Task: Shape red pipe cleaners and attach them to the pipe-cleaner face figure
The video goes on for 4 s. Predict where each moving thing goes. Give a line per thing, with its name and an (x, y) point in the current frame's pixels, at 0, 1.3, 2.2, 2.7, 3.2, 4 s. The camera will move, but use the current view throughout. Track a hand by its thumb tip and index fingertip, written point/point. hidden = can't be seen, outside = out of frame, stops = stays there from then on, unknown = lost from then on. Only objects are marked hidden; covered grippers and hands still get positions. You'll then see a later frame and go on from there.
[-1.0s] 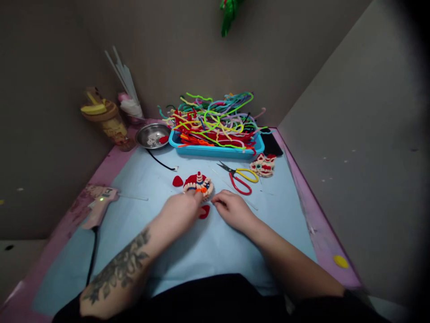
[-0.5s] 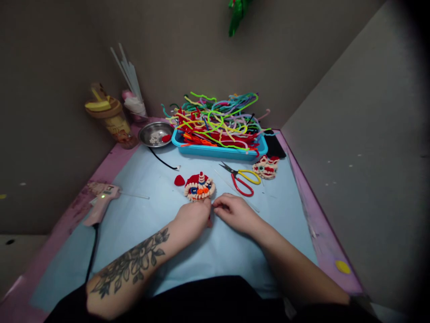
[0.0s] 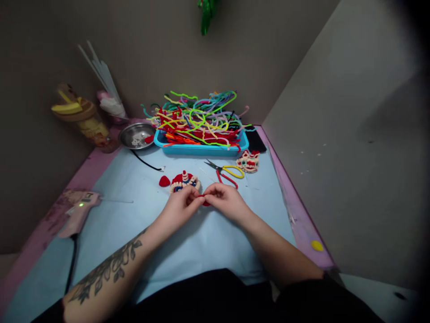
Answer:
red pipe-cleaner ear piece: (204, 200) (202, 199) (202, 206) (201, 201) (208, 193) (214, 198)
left hand: (205, 198)/(201, 202) (205, 198)/(200, 209) (210, 206)/(201, 217) (205, 204)/(204, 191) (206, 200)/(205, 201) (201, 199)/(203, 201)
right hand: (203, 198)/(204, 198) (204, 201)/(205, 197) (200, 210)/(208, 202) (205, 201)/(208, 194) (204, 198)/(208, 191) (214, 201)/(211, 201)

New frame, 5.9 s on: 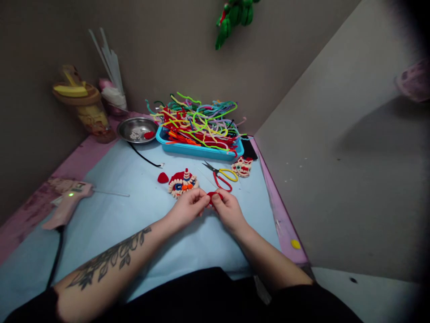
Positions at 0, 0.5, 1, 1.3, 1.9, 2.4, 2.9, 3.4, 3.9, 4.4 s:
left hand: (213, 196)/(208, 206) (200, 183)/(198, 193) (200, 184)/(198, 195) (208, 196)/(206, 199) (207, 205)/(202, 206) (211, 201)/(205, 208) (203, 199)/(200, 205) (205, 194)/(201, 201) (213, 196)/(206, 203) (216, 200)/(206, 204)
right hand: (213, 193)/(214, 205) (208, 198)/(213, 208) (208, 199)/(211, 208) (210, 190)/(215, 201) (206, 202)/(209, 209) (209, 202)/(211, 212) (208, 198)/(208, 206) (206, 196)/(208, 202) (208, 200)/(211, 208) (209, 203)/(212, 211)

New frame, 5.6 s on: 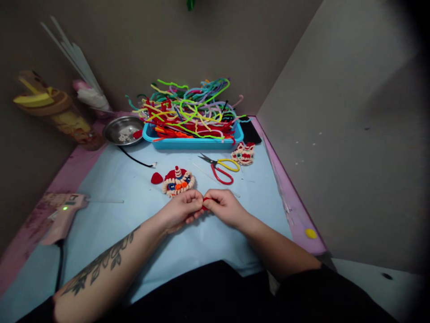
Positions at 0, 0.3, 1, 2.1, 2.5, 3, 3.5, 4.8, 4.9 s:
red pipe-cleaner ear piece: (205, 203) hidden hidden (205, 192) (196, 190) (201, 191) (194, 189) (195, 201) (195, 201)
left hand: (209, 201)/(201, 205) (200, 188)/(199, 195) (203, 202)/(201, 203) (196, 192)/(193, 192) (196, 191)/(193, 195) (202, 194)/(196, 187) (198, 189)/(195, 186) (202, 197)/(196, 207) (201, 197)/(194, 206)
right hand: (204, 202)/(208, 209) (211, 199)/(214, 206) (215, 209)/(215, 208) (207, 193)/(200, 191) (198, 189)/(197, 181) (200, 190)/(204, 193) (197, 191)/(201, 195) (196, 198)/(202, 194) (196, 197)/(202, 194)

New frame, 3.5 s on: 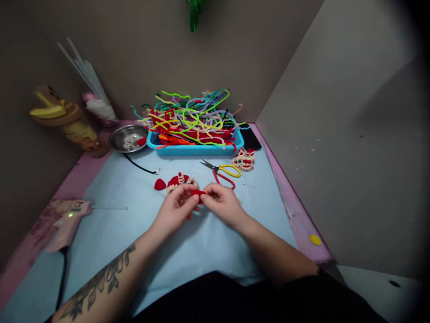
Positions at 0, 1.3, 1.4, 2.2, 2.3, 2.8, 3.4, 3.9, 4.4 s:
red pipe-cleaner ear piece: (198, 196) (199, 207) (199, 207) (197, 202) (198, 202) (197, 205) (199, 201) (199, 205) (201, 209)
left hand: (202, 195)/(199, 192) (206, 203)/(199, 213) (205, 203)/(198, 213) (203, 196)/(196, 206) (204, 198)/(197, 207) (206, 201)/(196, 211) (201, 198)/(200, 201) (202, 197)/(197, 207) (208, 201)/(203, 214)
right hand: (201, 197)/(204, 201) (200, 204)/(206, 200) (200, 204)/(206, 200) (201, 199)/(205, 194) (200, 201)/(205, 195) (197, 205)/(205, 199) (202, 197)/(204, 201) (200, 200)/(203, 200) (201, 202)/(208, 198)

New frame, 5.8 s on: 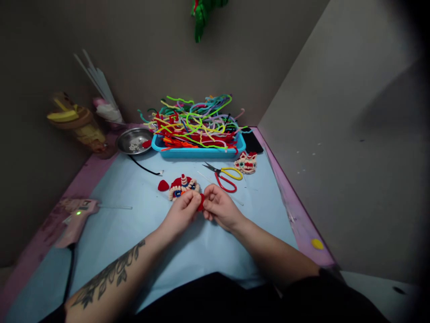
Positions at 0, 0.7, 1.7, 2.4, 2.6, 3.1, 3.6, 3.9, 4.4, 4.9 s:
red pipe-cleaner ear piece: (201, 203) (200, 198) (201, 197) (201, 203) (201, 201) (199, 196) stops
right hand: (202, 201)/(206, 197) (203, 196)/(206, 203) (201, 200)/(203, 192) (201, 199)/(203, 200) (203, 196)/(202, 194) (199, 202)/(199, 191) (203, 200)/(199, 191) (202, 197)/(202, 199) (204, 194)/(204, 196) (202, 195)/(206, 201)

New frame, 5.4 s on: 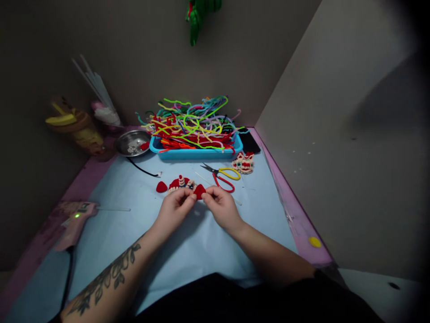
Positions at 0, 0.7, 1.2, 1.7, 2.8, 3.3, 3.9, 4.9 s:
red pipe-cleaner ear piece: (200, 191) (201, 196) (200, 190) (203, 199) (201, 204) (201, 195) (201, 202) (199, 192)
left hand: (197, 196)/(196, 202) (197, 199)/(195, 206) (197, 196)/(197, 199) (201, 201)/(200, 205) (202, 206)/(197, 212) (202, 197)/(196, 206) (204, 203)/(197, 211) (196, 195)/(196, 201)
right hand: (203, 195)/(204, 201) (202, 198)/(204, 205) (203, 196)/(204, 198) (204, 193)/(205, 196) (201, 198)/(202, 198) (225, 178)/(225, 178) (205, 194)/(208, 201) (202, 197)/(206, 201)

